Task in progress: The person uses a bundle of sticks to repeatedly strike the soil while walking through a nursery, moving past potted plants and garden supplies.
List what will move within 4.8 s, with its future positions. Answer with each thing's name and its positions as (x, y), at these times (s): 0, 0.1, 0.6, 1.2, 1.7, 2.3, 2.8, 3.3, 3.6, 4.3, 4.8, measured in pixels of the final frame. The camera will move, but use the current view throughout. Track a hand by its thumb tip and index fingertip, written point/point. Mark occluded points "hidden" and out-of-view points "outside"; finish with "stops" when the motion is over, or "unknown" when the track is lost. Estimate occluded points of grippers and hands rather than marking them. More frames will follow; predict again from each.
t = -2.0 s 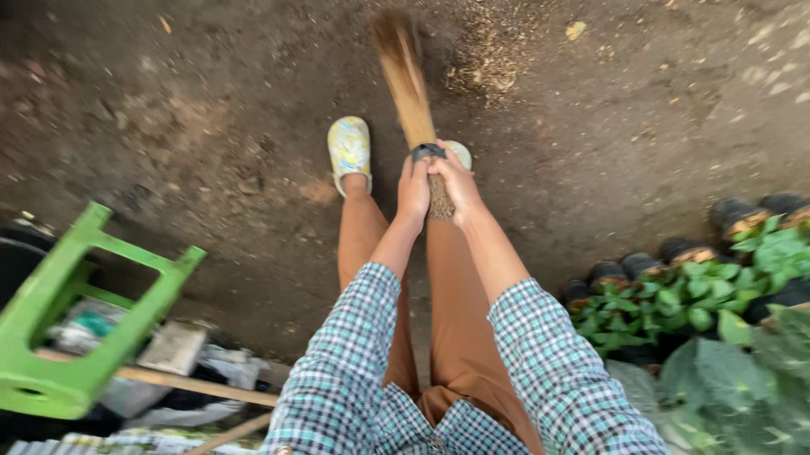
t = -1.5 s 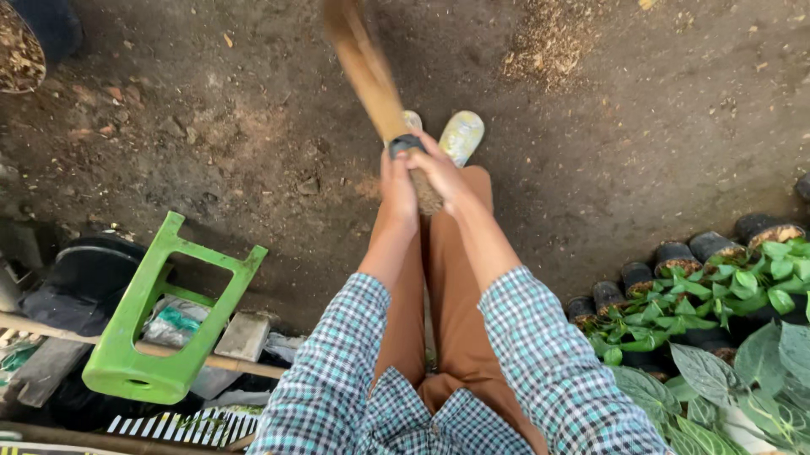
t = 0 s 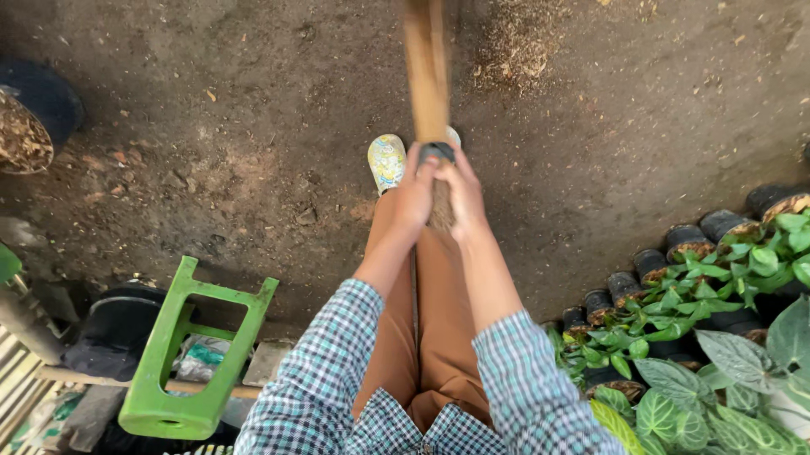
stick broom with black band: (430, 107) (402, 97) (493, 118) (438, 80) (378, 36) (365, 17) (478, 88) (419, 1) (478, 65) (487, 58) outside
left hand: (429, 160)/(418, 144) (408, 139)/(397, 126) (484, 170)/(468, 149) (425, 145)/(416, 129) (388, 84)/(385, 71) (360, 82)/(357, 59) (449, 134)/(441, 113) (410, 46)/(405, 29) (444, 108)/(436, 89) (458, 102)/(450, 77) (444, 8)/outside
right hand: (438, 171)/(441, 140) (420, 152)/(422, 122) (495, 184)/(497, 155) (438, 152)/(440, 124) (390, 101)/(384, 78) (371, 91)/(376, 59) (460, 145)/(473, 125) (418, 59)/(419, 31) (455, 120)/(468, 97) (469, 108)/(478, 81) (461, 16)/outside

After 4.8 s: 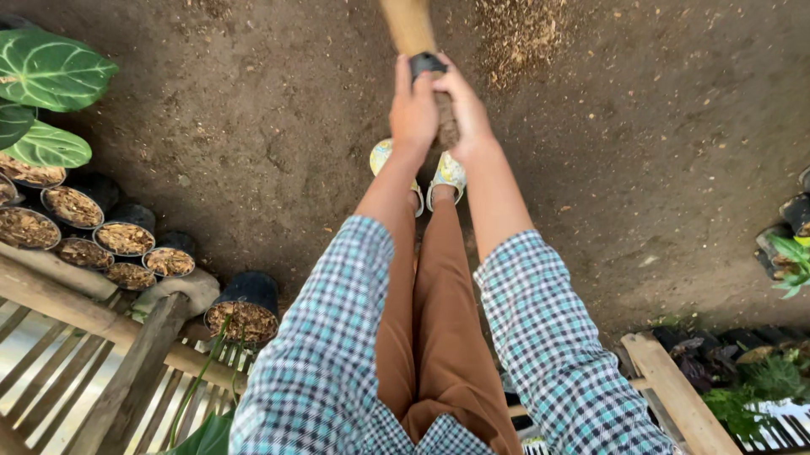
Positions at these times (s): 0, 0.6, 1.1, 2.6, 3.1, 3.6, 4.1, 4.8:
stick broom with black band: (419, 45) (439, 79) (487, 88) (416, 42) outside (271, 3) (418, 36) (487, 61)
left hand: (423, 78)/(402, 59) (442, 123)/(426, 100) (489, 145)/(470, 123) (401, 111)/(397, 101) (275, 39)/(294, 47) (286, 78)/(305, 76) (403, 91)/(410, 93) (469, 107)/(462, 97)
right hand: (437, 83)/(426, 54) (457, 130)/(452, 97) (508, 150)/(503, 120) (398, 113)/(416, 79) (278, 45)/(281, 19) (295, 90)/(308, 56) (408, 100)/(429, 79) (480, 121)/(494, 97)

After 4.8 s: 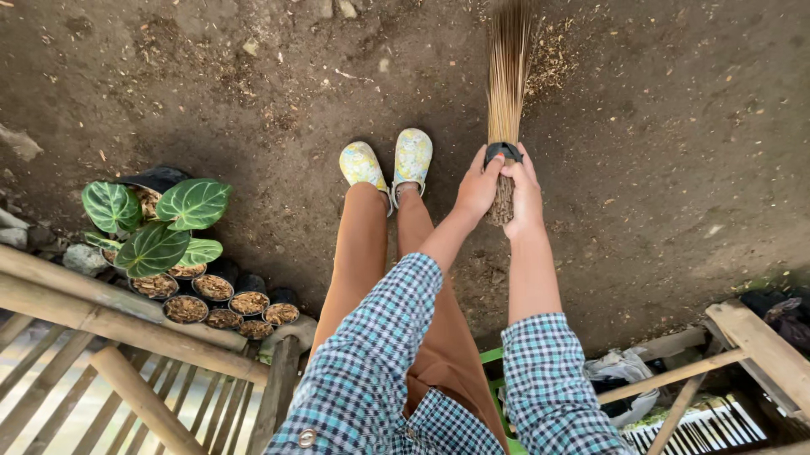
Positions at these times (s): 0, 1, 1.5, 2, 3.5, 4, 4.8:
stick broom with black band: (504, 116) (338, 74) (460, 77) (250, 28) outside (463, 61) (469, 61)
left hand: (497, 156)/(488, 145) (347, 125)/(349, 119) (447, 117)/(441, 104) (264, 76)/(263, 64) (337, 19)/(326, 1) (434, 96)/(430, 83) (441, 94)/(433, 78)
right hand: (508, 168)/(516, 141) (364, 136)/(363, 102) (450, 125)/(456, 100) (277, 78)/(280, 52) (345, 43)/(359, 9) (445, 103)/(461, 90) (450, 104)/(463, 86)

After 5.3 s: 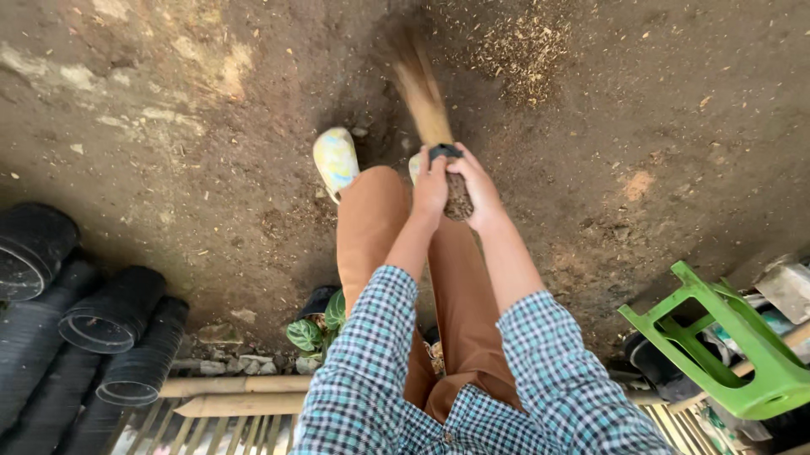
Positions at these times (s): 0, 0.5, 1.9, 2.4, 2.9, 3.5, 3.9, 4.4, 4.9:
stick broom with black band: (432, 121) (286, 97) (413, 73) (393, 36) outside (421, 33) (472, 85) (455, 37) (427, 88)
left hand: (439, 158)/(425, 145) (296, 137)/(290, 119) (395, 135)/(389, 114) (391, 75)/(379, 60) (340, 34)/(326, 25) (406, 74)/(397, 57) (462, 114)/(443, 103) (452, 59)/(433, 39) (430, 132)/(413, 114)
right hand: (452, 165)/(451, 141) (314, 147)/(312, 115) (401, 138)/(416, 110) (396, 86)/(395, 61) (357, 45)/(359, 21) (419, 86)/(429, 60) (467, 124)/(456, 115) (458, 71)/(440, 66) (442, 141)/(434, 126)

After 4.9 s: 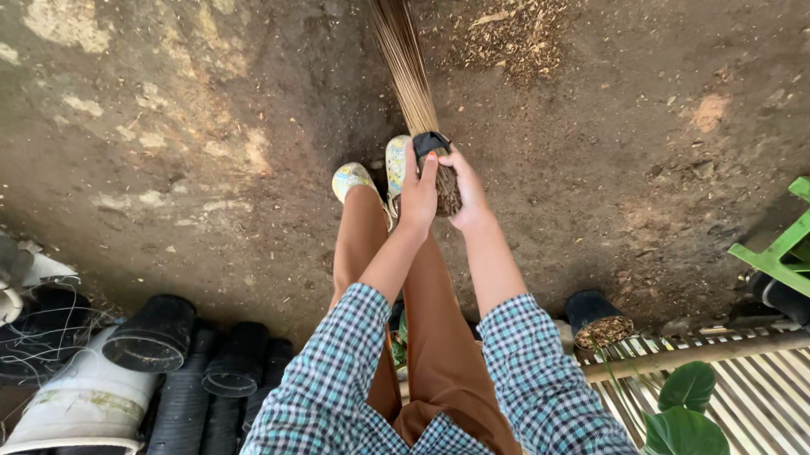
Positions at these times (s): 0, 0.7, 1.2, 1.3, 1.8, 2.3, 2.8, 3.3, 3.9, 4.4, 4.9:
stick broom with black band: (419, 111) (443, 146) (289, 215) (304, 198) (386, 188) (501, 152) (484, 150) (468, 141) (502, 135) (573, 140) (582, 126)
left hand: (433, 154)/(414, 138) (424, 186)/(423, 171) (309, 249)/(309, 230) (320, 236)/(324, 217) (405, 230)/(397, 214) (509, 185)/(491, 172) (499, 176)/(478, 161) (486, 177)/(465, 160) (500, 179)/(483, 155) (545, 175)/(536, 172) (558, 152)/(551, 159)
right hand: (448, 158)/(439, 142) (437, 193)/(444, 169) (316, 244)/(316, 216) (328, 232)/(325, 210) (417, 229)/(409, 204) (522, 193)/(516, 166) (513, 185)/(500, 165) (502, 180)/(489, 156) (518, 188)/(516, 159) (553, 173)/(569, 158) (564, 156)/(584, 136)

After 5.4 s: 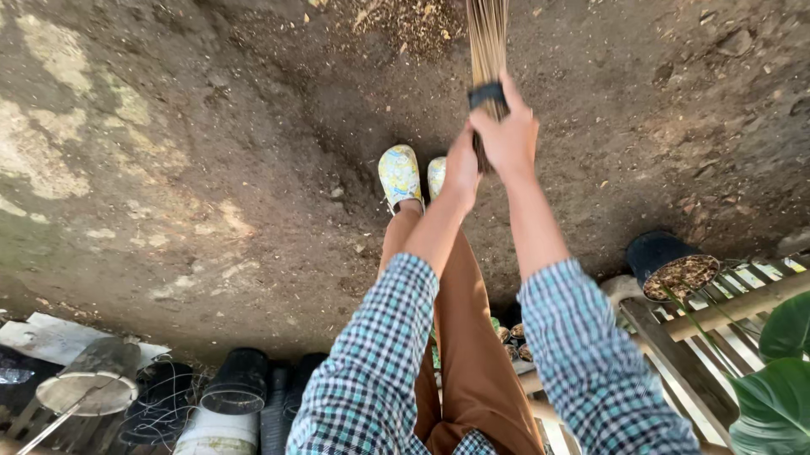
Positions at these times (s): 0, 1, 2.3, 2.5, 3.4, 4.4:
stick broom with black band: (489, 71) (429, 70) (420, 109) (431, 127) (375, 129) (378, 143)
left hand: (468, 115)/(492, 115) (419, 123)/(453, 123) (418, 138)/(444, 149) (439, 161)/(454, 170) (392, 156)/(386, 140) (391, 174)/(378, 158)
right hand: (478, 117)/(505, 72) (434, 127)/(446, 68) (423, 151)/(435, 104) (445, 187)/(452, 138) (405, 161)/(399, 135) (405, 182)/(399, 152)

